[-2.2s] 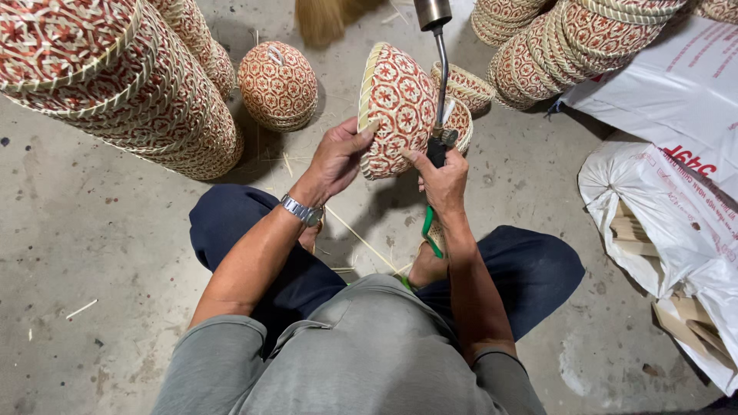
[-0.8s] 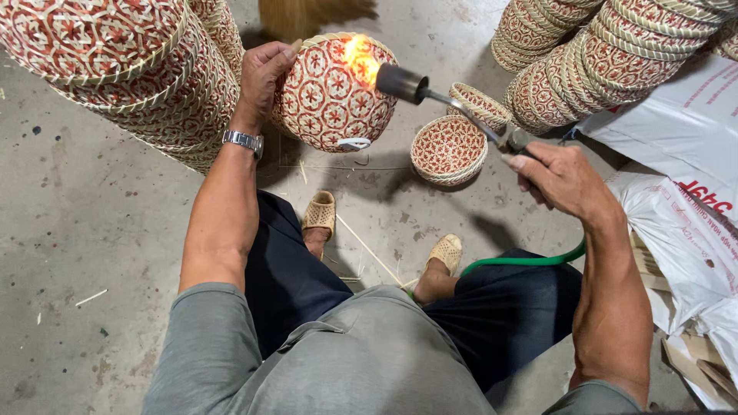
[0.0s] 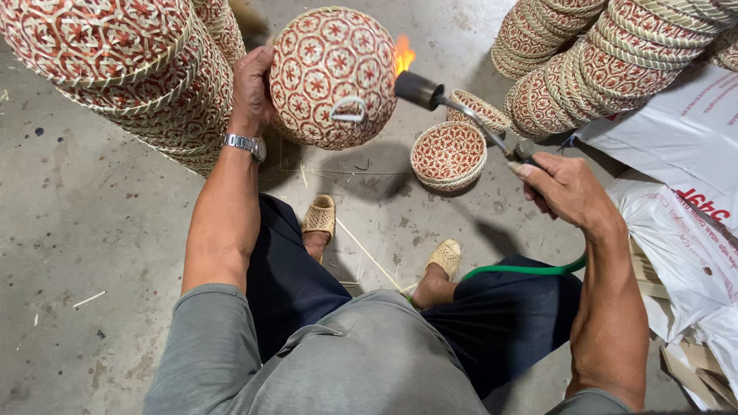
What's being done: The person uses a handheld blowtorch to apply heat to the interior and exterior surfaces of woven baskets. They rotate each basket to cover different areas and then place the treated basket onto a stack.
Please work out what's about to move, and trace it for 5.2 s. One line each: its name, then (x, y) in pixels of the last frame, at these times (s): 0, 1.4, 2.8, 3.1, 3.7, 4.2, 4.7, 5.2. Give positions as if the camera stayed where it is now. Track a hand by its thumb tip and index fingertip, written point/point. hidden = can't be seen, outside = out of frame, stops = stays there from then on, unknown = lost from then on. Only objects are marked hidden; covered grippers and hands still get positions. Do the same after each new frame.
handheld blowtorch with green hose: (484, 127) (452, 149) (453, 114) (446, 107) (432, 138) (462, 140) (496, 129) (467, 127)
red-patterned woven basket with white loop: (334, 78) (328, 60) (357, 77) (355, 74) (346, 64) (340, 47) (338, 72) (333, 81)
left hand: (268, 44)/(281, 53) (264, 58)/(271, 49) (323, 62)/(334, 64) (335, 75)/(344, 69) (304, 58)/(317, 47) (281, 56)/(293, 39) (265, 49)/(274, 48) (304, 50)/(308, 47)
right hand: (521, 168)/(530, 191) (475, 183)/(476, 202) (482, 154)/(492, 174) (478, 141)/(470, 135) (460, 166)/(467, 173) (490, 175)/(496, 196) (525, 164)/(523, 181) (501, 162)/(513, 184)

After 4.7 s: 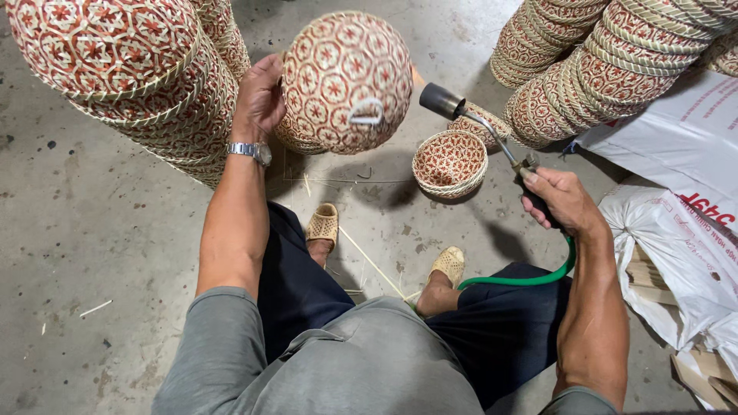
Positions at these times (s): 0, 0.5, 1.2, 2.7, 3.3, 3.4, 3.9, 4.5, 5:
handheld blowtorch with green hose: (499, 141) (471, 138) (468, 119) (496, 107) (488, 101) (486, 101) (483, 102) (490, 83) (502, 86)
red-patterned woven basket with white loop: (347, 82) (341, 91) (361, 106) (297, 83) (290, 65) (287, 59) (285, 47) (281, 59) (281, 59)
left hand: (278, 59)/(286, 58) (314, 60)/(319, 57) (326, 82)/(334, 78) (265, 109)/(261, 103) (302, 87)/(271, 104) (294, 76)/(267, 97) (311, 52)/(265, 33) (382, 145)/(366, 130) (401, 320)/(391, 321)
right hand: (527, 176)/(525, 192) (504, 173)/(516, 194) (494, 152)/(502, 176) (506, 143)/(504, 158) (497, 144)/(496, 159) (497, 145)/(496, 160) (495, 144)/(493, 159) (493, 122)/(497, 139) (499, 132)/(506, 147)

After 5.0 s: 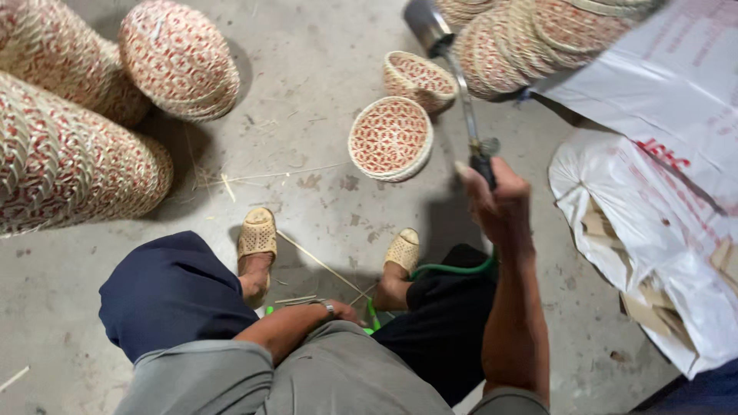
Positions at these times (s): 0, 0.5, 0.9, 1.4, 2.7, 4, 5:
handheld blowtorch with green hose: (467, 106) (500, 124) (516, 35) outside (465, 87) (419, 135) (544, 71)
nested red-patterned woven baskets: (391, 138) (391, 138) (391, 138) (391, 138) (308, 23) (528, 235) (528, 235)
bright green plastic stool: (369, 319) (362, 332) (361, 346) (381, 276) (375, 287) stops
left hand: (374, 323)/(364, 322) (359, 339)/(347, 337) (357, 354)/(348, 350) (379, 289)/(374, 286) (291, 82)/(288, 67) (388, 235)/(384, 198) (395, 93)/(360, 86)
right hand: (463, 169)/(473, 184) (488, 155)/(508, 153) (511, 79)/(533, 75) (492, 47)/(513, 50) (480, 156)/(493, 154) (396, 187)/(402, 198) (520, 144)/(523, 147)

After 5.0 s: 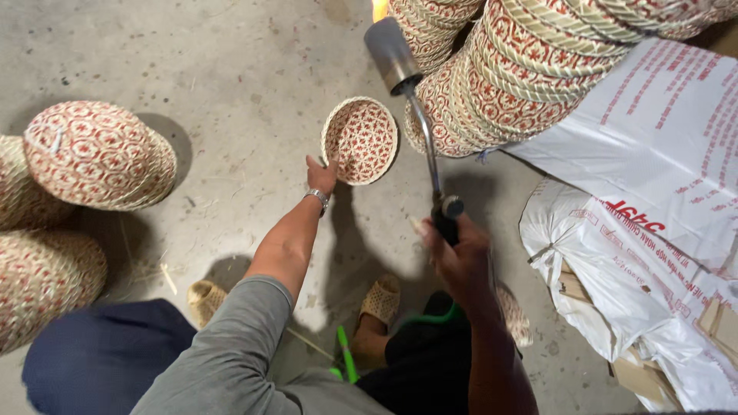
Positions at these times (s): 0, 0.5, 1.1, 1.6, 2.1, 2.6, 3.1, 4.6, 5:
handheld blowtorch with green hose: (430, 156) (415, 149) (352, 221) (297, 296) (291, 292) (308, 259) (304, 246) (280, 232) (293, 279)
red-patterned woven basket with white loop: (360, 141) (347, 176) (245, 183) (85, 240) (71, 257) (120, 241) (161, 244) (174, 226) (116, 217)
left hand: (338, 158)/(305, 156) (331, 199)/(330, 197) (240, 218)/(235, 204) (77, 237)/(68, 225) (72, 256)/(90, 250) (104, 245)/(105, 233) (136, 239)/(135, 230) (168, 231)/(153, 210) (140, 235)/(120, 216)
right hand: (422, 226)/(428, 226) (415, 218)/(421, 222) (382, 270)/(392, 282) (335, 350)/(355, 348) (330, 340)/(355, 345) (350, 301)/(376, 315) (345, 286)/(368, 303) (304, 281)/(328, 273) (323, 320)/(348, 323)

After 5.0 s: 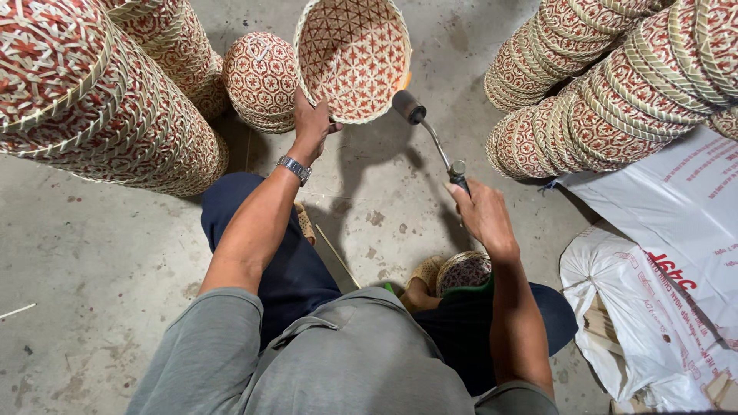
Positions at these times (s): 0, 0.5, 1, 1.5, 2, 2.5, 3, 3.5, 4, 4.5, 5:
handheld blowtorch with green hose: (439, 148) (477, 108) (503, 109) (494, 122) (462, 148) (452, 147) (434, 142) (419, 130) (412, 141) (417, 139) (418, 119)
red-patterned woven basket with white loop: (352, 58) (352, 61) (412, 128) (395, 151) (342, 101) (351, 98) (383, 97) (387, 90) (366, 62) (352, 53) (359, 54)
left hand: (326, 96)/(313, 81) (346, 120)/(327, 99) (377, 148)/(363, 132) (348, 129)/(346, 130) (290, 82)/(295, 76) (312, 89)/(309, 81) (344, 98)/(346, 94) (350, 99)/(347, 89) (329, 90)/(315, 68) (318, 86)/(299, 69) (327, 90)/(308, 70)
right hand: (452, 182)/(461, 200) (456, 159)/(459, 173) (461, 153)/(469, 163) (481, 172)/(484, 179) (481, 194)/(487, 210) (468, 193)/(470, 205) (438, 178)/(449, 181) (424, 171)/(433, 173) (426, 180)/(436, 180) (425, 179)/(435, 184) (424, 162)/(434, 163)

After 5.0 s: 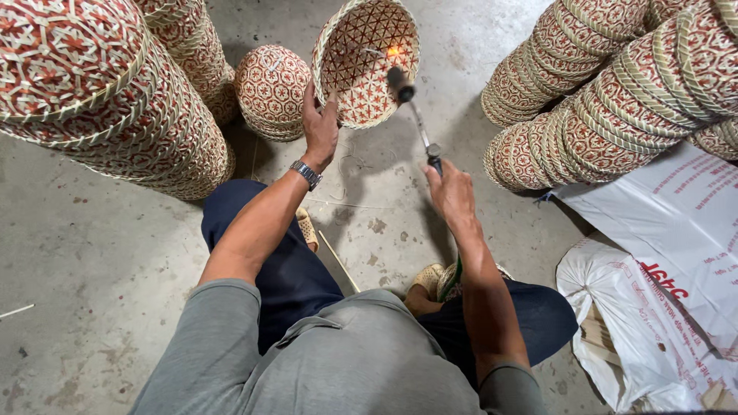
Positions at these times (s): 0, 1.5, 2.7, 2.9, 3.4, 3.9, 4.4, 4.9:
handheld blowtorch with green hose: (421, 124) (460, 150) (461, 163) (461, 164) (441, 168) (454, 152) (479, 142) (475, 141)
red-patterned woven basket with white loop: (366, 63) (356, 88) (361, 135) (359, 143) (350, 135) (357, 127) (351, 99) (349, 91)
left hand: (334, 95)/(317, 77) (311, 81)/(310, 87) (340, 99)/(363, 86) (339, 109)/(357, 93) (350, 128)/(342, 101) (331, 92)/(328, 111) (294, 63)/(302, 84) (283, 67)/(308, 68)
right hand: (427, 166)/(436, 167) (471, 186)/(476, 207) (478, 198)/(485, 218) (477, 197)/(483, 217) (458, 200)/(466, 217) (473, 187)/(479, 206) (499, 179)/(507, 202) (495, 181)/(501, 204)

